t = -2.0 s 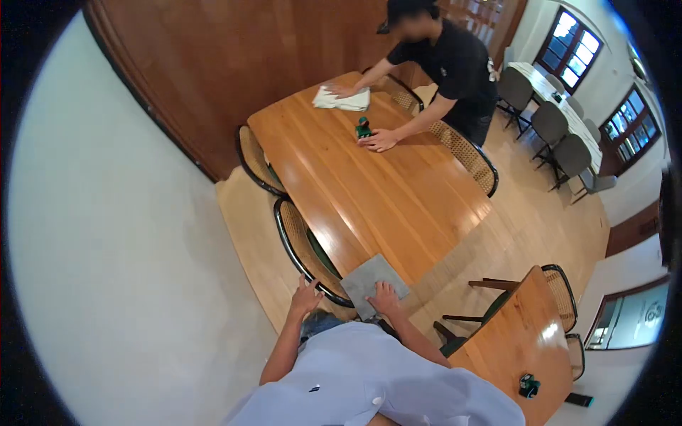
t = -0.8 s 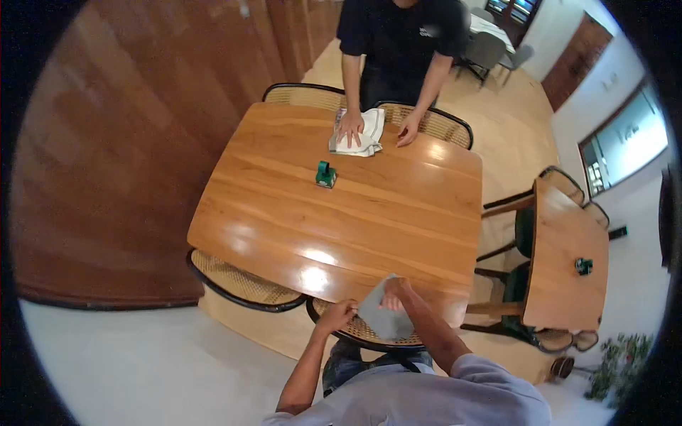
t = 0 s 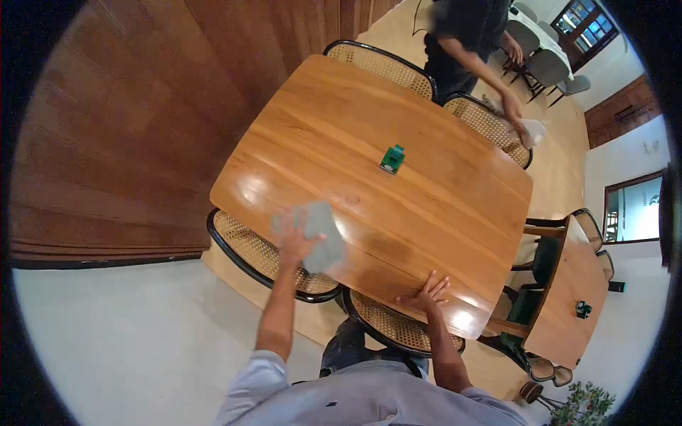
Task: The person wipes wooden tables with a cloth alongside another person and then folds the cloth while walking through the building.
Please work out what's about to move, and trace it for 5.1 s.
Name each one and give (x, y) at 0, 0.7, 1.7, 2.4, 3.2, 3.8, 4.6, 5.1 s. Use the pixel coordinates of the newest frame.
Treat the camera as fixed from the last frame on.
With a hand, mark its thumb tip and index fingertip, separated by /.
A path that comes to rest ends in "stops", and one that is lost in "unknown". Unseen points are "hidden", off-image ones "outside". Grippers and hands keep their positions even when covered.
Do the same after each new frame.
gray cleaning cloth: (313, 235) (278, 189) (240, 166) (350, 205) (441, 314) (484, 340) (428, 341) (468, 348)
left hand: (323, 238)/(304, 210) (280, 181)/(260, 171) (238, 152)/(221, 155) (360, 209)/(363, 187) (442, 314)/(441, 289) (491, 351)/(488, 335) (417, 338)/(416, 324) (476, 353)/(471, 339)

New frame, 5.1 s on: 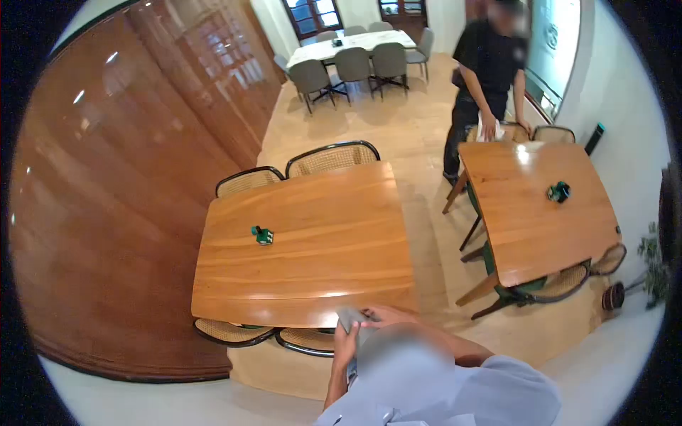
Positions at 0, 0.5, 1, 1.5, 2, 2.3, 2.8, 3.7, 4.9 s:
gray cleaning cloth: (353, 323) (379, 328) (386, 340) (464, 292) (492, 297) (475, 258) (427, 154) (401, 104) hidden
left hand: (356, 322)/(349, 313) (369, 326)/(375, 316) (375, 346)/(377, 329) (462, 299)/(457, 289) (485, 299)/(482, 289) (470, 256)/(469, 249) (425, 152)/(426, 149) (401, 109)/(391, 103) (390, 122)/(386, 129)
right hand: (362, 324)/(359, 311) (378, 333)/(375, 320) (395, 344)/(391, 336) (483, 300)/(486, 290) (514, 285)/(514, 278) (486, 252)/(481, 248) (435, 145)/(432, 146) (407, 100)/(401, 100) (444, 133)/(443, 142)

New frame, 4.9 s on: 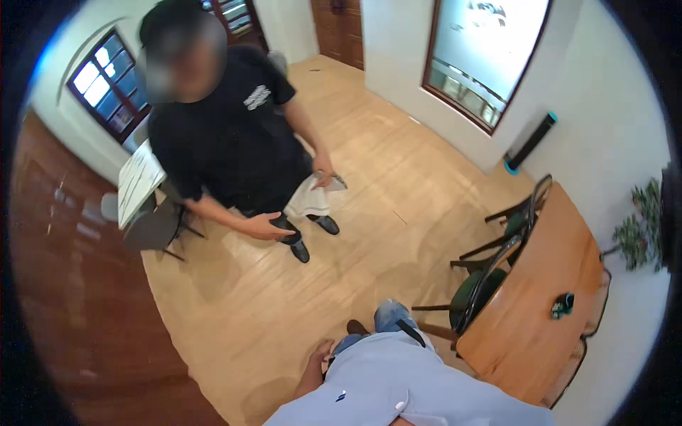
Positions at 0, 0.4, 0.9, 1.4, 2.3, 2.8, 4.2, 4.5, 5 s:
gray cleaning cloth: hidden hidden hidden (378, 98) (363, 29) (347, 25) (336, 27) (333, 25) (330, 16)
left hand: (333, 337)/(329, 341) (337, 305)/(334, 305) (350, 258)/(345, 263) (364, 90)/(358, 82) (361, 31)/(359, 29) (344, 31)/(344, 30) (340, 24)/(339, 31) (335, 22)/(333, 29) (332, 15)/(329, 19)
right hand: (433, 336)/(431, 341) (431, 336)/(428, 343) (456, 243)/(457, 251) (393, 100)/(393, 101) (370, 27)/(368, 26) (348, 18)/(346, 18) outside outside outside

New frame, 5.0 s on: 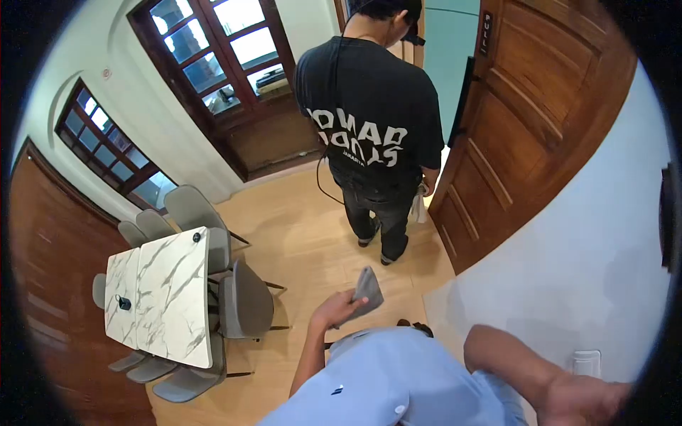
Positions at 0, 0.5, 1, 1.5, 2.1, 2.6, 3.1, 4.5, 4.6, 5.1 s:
gray cleaning cloth: (363, 294) (393, 288) (431, 203) hidden hidden hidden (403, 108) (435, 83) (448, 90) (504, 85)
wooden door with PUSH sign: (405, 48) (405, 48) (405, 48) (405, 48) outside outside (361, 7) (422, 6) (430, 13) hidden
left hand: (367, 301)/(356, 304) (389, 283)/(394, 269) (381, 153)/(379, 148) (360, 102)/(358, 97) (352, 50)/(352, 46) (351, 45)/(352, 41) (357, 41)/(361, 38) (431, 25)/(432, 23) (446, 29)/(447, 27) (504, 68)/(508, 67)

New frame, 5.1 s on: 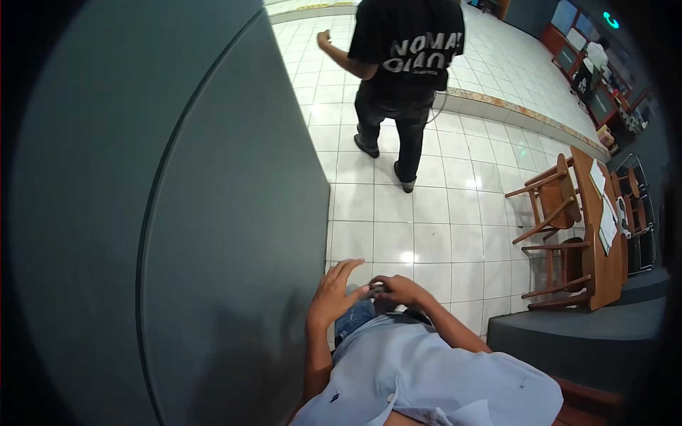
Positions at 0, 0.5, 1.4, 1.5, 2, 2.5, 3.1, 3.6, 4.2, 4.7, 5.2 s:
gray cleaning cloth: (380, 292) (337, 140) (337, 59) (328, 60) (293, 42) (264, 60) (227, 99) (173, 131) (154, 203) (117, 279) (134, 328)
left hand: (364, 290)/(362, 266) (339, 151)/(338, 137) (334, 60)/(332, 56) (325, 62)/(323, 59) (292, 43)/(289, 43) (258, 58)/(256, 62) (226, 100)/(228, 106) (171, 129)/(172, 136) (154, 203)/(160, 206) (111, 279)/(119, 284) (128, 324)/(135, 326)
right hand: (377, 298)/(373, 285) (339, 141)/(341, 133) (345, 61)/(344, 61) (333, 59)/(332, 60) (301, 40)/(299, 43) (275, 54)/(272, 59) (224, 106)/(222, 110) (208, 109)/(209, 111) (147, 209)/(147, 211) (134, 247)/(135, 247) (129, 291)/(130, 291)

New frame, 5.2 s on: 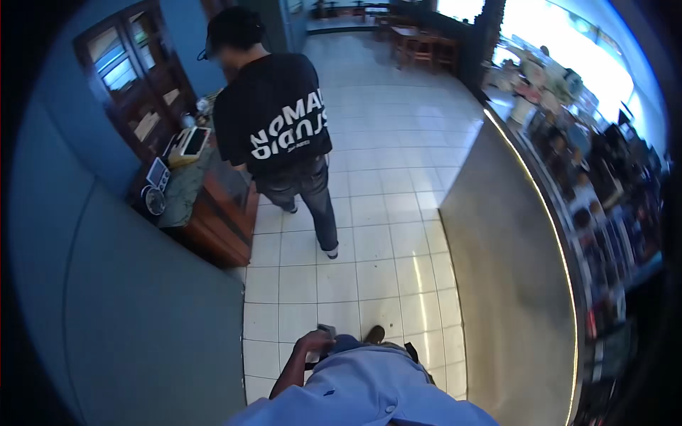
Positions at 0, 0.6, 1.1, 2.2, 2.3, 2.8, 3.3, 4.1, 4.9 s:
gray cleaning cloth: (322, 341) (363, 181) (381, 114) (376, 58) (377, 54) (370, 44) (375, 33) (368, 22) (366, 14)
left hand: (335, 345)/(330, 341) (356, 169)/(357, 165) (379, 109)/(376, 109) (373, 52)/(372, 54) (375, 52)/(373, 54) (367, 42)/(366, 43) (371, 32)/(370, 33) (368, 22)/(366, 22) (366, 15)/(365, 16)
right hand: (406, 371)/(407, 368) (371, 170)/(368, 172) (386, 112)/(385, 113) (383, 62)/(383, 62) (383, 55)/(383, 54) (376, 45)/(375, 44) (378, 34)/(380, 35) (367, 20)/(368, 21) (366, 12)/(365, 12)

